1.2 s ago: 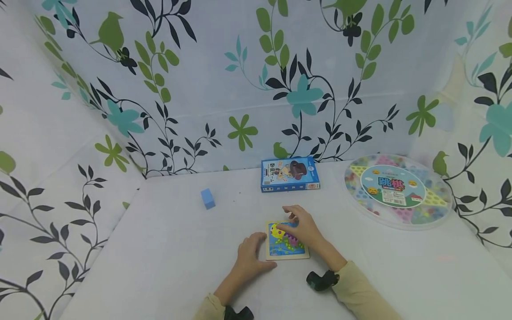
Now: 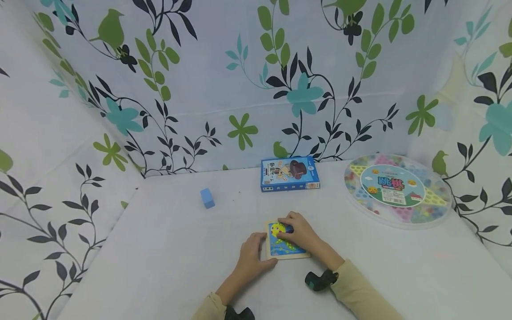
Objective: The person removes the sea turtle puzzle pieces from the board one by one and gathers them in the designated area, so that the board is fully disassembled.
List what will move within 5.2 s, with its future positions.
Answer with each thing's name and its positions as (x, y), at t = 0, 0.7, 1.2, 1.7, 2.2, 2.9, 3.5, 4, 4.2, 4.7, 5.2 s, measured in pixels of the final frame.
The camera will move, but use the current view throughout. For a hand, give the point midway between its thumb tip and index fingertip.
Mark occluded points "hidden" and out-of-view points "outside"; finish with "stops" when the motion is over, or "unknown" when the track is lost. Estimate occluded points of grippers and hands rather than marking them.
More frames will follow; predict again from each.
blue and yellow turtle-head corner puzzle piece: (274, 228) (274, 227) (274, 227) (275, 228) (275, 228) (275, 227) (275, 228) (276, 227) (277, 227) (278, 225) (284, 220)
right hand: (272, 227) (272, 227) (273, 226) (273, 225) (273, 227) (273, 226) (272, 226) (273, 225) (275, 225) (276, 223) (281, 219)

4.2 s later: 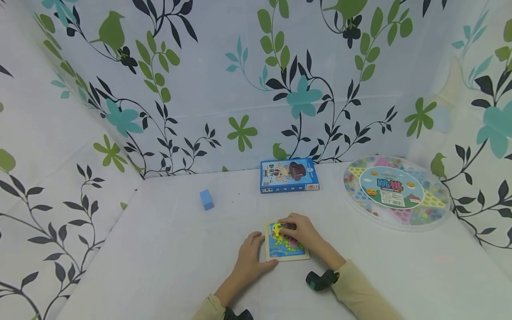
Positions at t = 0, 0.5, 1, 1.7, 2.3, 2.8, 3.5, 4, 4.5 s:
blue and yellow turtle-head corner puzzle piece: (276, 228) (277, 227) (283, 222) (294, 216) (302, 211) (308, 213) (311, 217) stops
right hand: (274, 226) (275, 224) (281, 220) (291, 215) (300, 210) (305, 212) (309, 215) stops

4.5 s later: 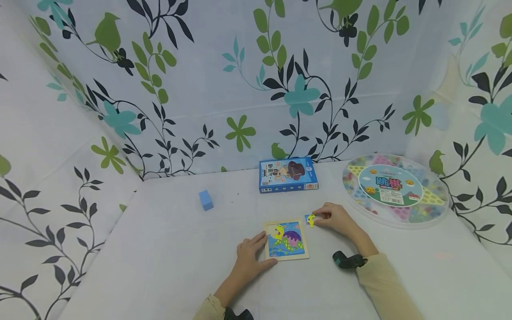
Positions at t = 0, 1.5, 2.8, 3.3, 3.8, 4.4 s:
right hand: (308, 217) (299, 209) (282, 224) (281, 226) stops

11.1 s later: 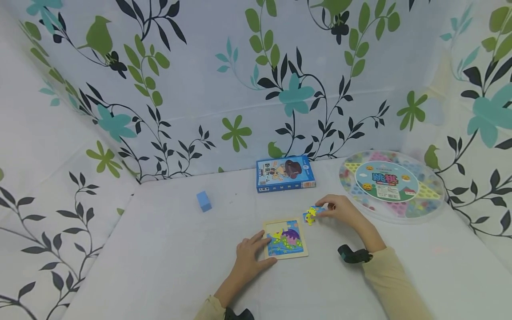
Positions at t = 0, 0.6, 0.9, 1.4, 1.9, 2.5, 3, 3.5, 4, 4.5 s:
right hand: (312, 210) (320, 213) (320, 214) (320, 214) (320, 214) (312, 206) (295, 212) (287, 221) (285, 226) (286, 227)

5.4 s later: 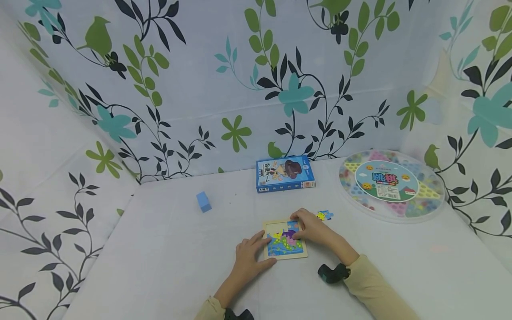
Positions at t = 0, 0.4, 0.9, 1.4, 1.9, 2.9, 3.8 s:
blue corner puzzle piece with purple edge: (293, 226) (293, 226) (293, 226) (293, 226) (293, 226) (294, 226) (303, 218)
right hand: (286, 227) (286, 228) (285, 228) (286, 228) (286, 228) (287, 229) (296, 219)

